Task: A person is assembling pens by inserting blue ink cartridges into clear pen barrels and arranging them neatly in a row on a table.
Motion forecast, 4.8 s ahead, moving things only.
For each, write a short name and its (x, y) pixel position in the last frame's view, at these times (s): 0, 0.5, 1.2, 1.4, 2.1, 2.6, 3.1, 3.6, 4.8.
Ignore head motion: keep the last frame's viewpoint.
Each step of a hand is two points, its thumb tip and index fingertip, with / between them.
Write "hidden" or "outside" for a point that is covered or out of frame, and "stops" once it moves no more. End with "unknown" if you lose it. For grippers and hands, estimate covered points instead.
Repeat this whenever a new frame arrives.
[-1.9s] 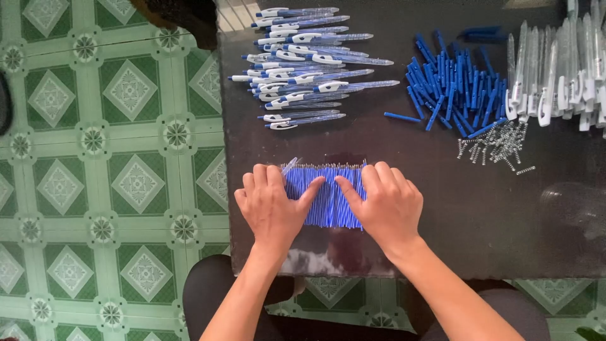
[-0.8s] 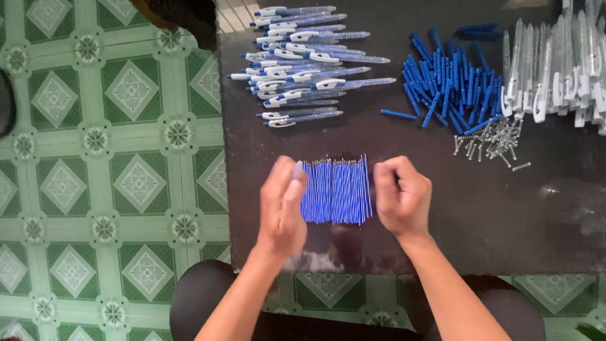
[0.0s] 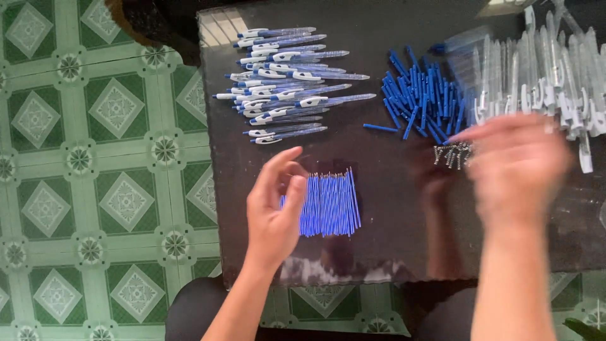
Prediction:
clear pen with white clip: (290, 134) (290, 134) (291, 138) (288, 130) (292, 174) (270, 163) stops
blue pen plunger: hidden hidden hidden hidden (335, 197) (325, 192) (323, 192) stops
left hand: (302, 178)/(301, 151) (259, 160)/(265, 151) (281, 140)/(283, 136) (290, 148)/(286, 139) (305, 183)/(301, 173) (275, 166)/(278, 160) (269, 167)/(276, 162) (277, 168)/(281, 165) (274, 165)/(279, 170)
right hand: (485, 129)/(482, 125) (531, 138)/(510, 147) (432, 117)/(430, 111) (353, 164)/(348, 158) (335, 193)/(334, 214) (324, 197)/(330, 201) (324, 199)/(328, 198) (328, 190)/(324, 207) (325, 196)/(328, 195)

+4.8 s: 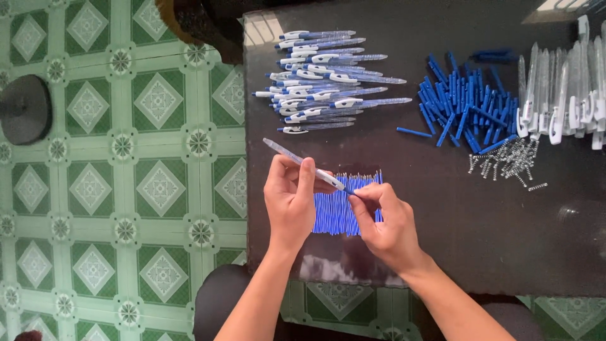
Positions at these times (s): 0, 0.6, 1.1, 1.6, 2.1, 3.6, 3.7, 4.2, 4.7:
clear pen with white clip: (304, 164) (307, 169) (268, 158) (226, 152) (261, 156) (257, 161) (243, 159) (282, 167) (293, 168)
blue pen plunger: (349, 191) (348, 194) (344, 191) (414, 167) (444, 131) hidden hidden hidden hidden
blue ink cartridge: hidden hidden hidden (294, 162) (330, 177) (354, 185) (372, 161) (401, 173) (387, 208)
left hand: (309, 163)/(312, 167) (318, 164)/(316, 170) (267, 154)/(276, 154) (224, 145)/(230, 145) (253, 149)/(262, 149) (298, 152)/(305, 155) (276, 145)/(281, 147) (322, 167)/(318, 166) (332, 170)/(328, 167)
right hand: (355, 197)/(357, 195) (350, 198)/(353, 197) (356, 201)/(347, 180) (425, 181)/(429, 185) (432, 140)/(449, 135) (373, 207)/(364, 204) (387, 192)/(382, 186) (416, 203)/(410, 201) (395, 206)/(390, 194)

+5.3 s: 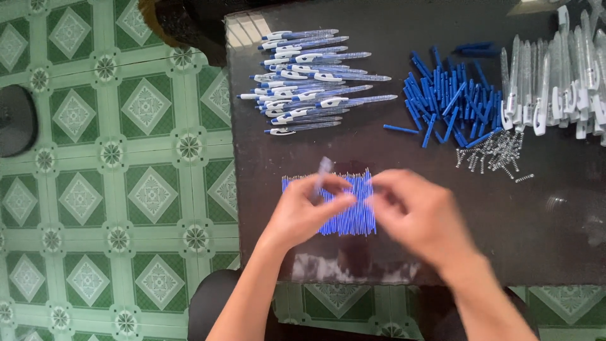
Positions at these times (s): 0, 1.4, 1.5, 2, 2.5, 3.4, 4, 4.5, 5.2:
clear pen with white clip: (303, 127) (305, 129) (305, 134) (318, 160) (315, 171) (262, 158) (306, 177) (251, 153) (322, 179)
blue ink cartridge: hidden hidden hidden hidden hidden (336, 190) (342, 189) (372, 169) hidden
small metal spring: hidden hidden hidden hidden hidden hidden (279, 159) (306, 174) (344, 195)
left hand: (356, 201)/(351, 188) (280, 147)/(278, 128) (284, 148)/(287, 138) (343, 184)/(334, 172) (310, 159)/(313, 159) (243, 145)/(255, 146) (337, 186)/(338, 178) (277, 154)/(277, 151) (334, 200)/(336, 193)
right hand: (375, 197)/(372, 183) outside outside (356, 188)/(347, 200) (353, 193)/(355, 209) (350, 195)/(340, 198) (350, 192)/(339, 193) (381, 191)/(378, 187) (356, 195)/(351, 181)

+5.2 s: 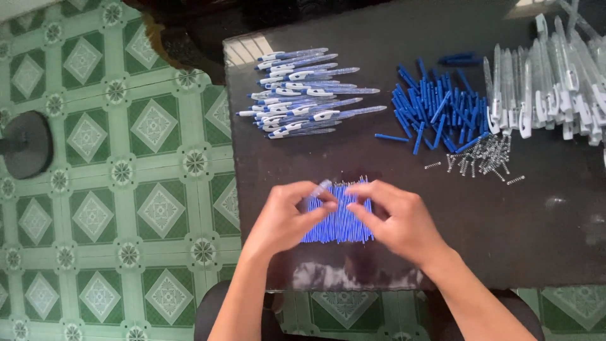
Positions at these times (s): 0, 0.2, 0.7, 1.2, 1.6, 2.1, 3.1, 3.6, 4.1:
clear pen with white clip: (317, 191) (324, 201) (293, 175) (357, 214) (311, 189) (317, 185) hidden hidden hidden
clear pen with white clip: hidden hidden hidden hidden hidden hidden (310, 123) (304, 183) (306, 190)
blue pen plunger: hidden hidden hidden hidden (351, 192) (429, 148) hidden hidden hidden
small metal spring: (338, 206) (349, 211) (411, 180) hidden hidden hidden hidden hidden hidden
left hand: (330, 211)/(332, 204) (338, 221)/(341, 216) (308, 174)/(322, 175) (376, 223)/(372, 212) (342, 188)/(340, 189) (309, 178)/(326, 170) (292, 134)/(293, 127) (334, 202)/(334, 195) (306, 187)/(318, 184)
right hand: (351, 206)/(346, 192) (351, 217)/(345, 207) (423, 188)/(420, 183) (405, 205)/(359, 160) (360, 201)/(354, 196) (417, 146)/(422, 143) (511, 134)/(514, 136) (346, 208)/(341, 220) (344, 208)/(343, 227)

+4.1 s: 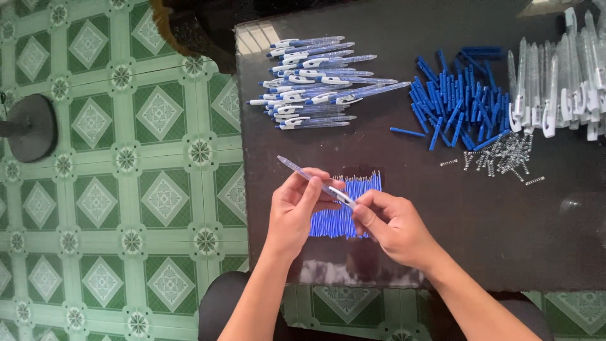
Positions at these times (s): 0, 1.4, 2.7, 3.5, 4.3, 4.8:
clear pen with white clip: (317, 182) (265, 165) (326, 206) (325, 187) (337, 180) (468, 104)
blue ink cartridge: hidden (345, 195) hidden hidden hidden (384, 198)
left hand: (317, 179)/(329, 176) (276, 166)/(282, 177) (359, 216)/(357, 211) (353, 209)/(348, 207) (337, 181)/(344, 174) (310, 167)/(314, 152)
right hand: (356, 202)/(354, 221) (358, 202)/(348, 207) (368, 190)/(359, 187) (360, 218)/(349, 196) (351, 212)/(354, 223) (478, 131)/(462, 137)

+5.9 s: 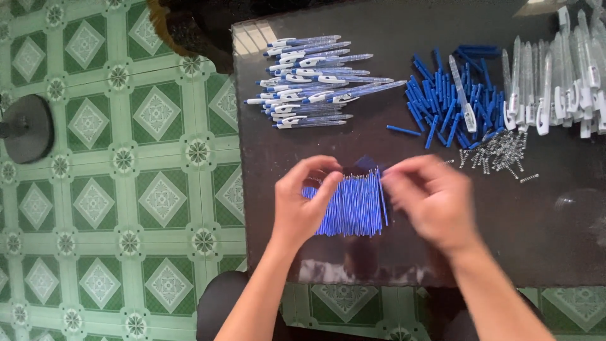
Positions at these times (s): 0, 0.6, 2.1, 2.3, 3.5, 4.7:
clear pen with white clip: (313, 119) (317, 122) (284, 158) (252, 152) (285, 159) (245, 165)
blue ink cartridge: hidden hidden hidden (313, 165) (350, 181) (395, 182)
left hand: (341, 173)/(338, 162) (300, 130)/(303, 119) (267, 147)/(274, 151) (233, 144)/(244, 145) (271, 148)/(276, 151) (266, 143)/(272, 150)
right hand: (389, 174)/(389, 169) (523, 121)/(520, 114) (369, 190)/(373, 197) (376, 186)/(375, 190) (373, 189)/(368, 190) (409, 209)/(411, 210)

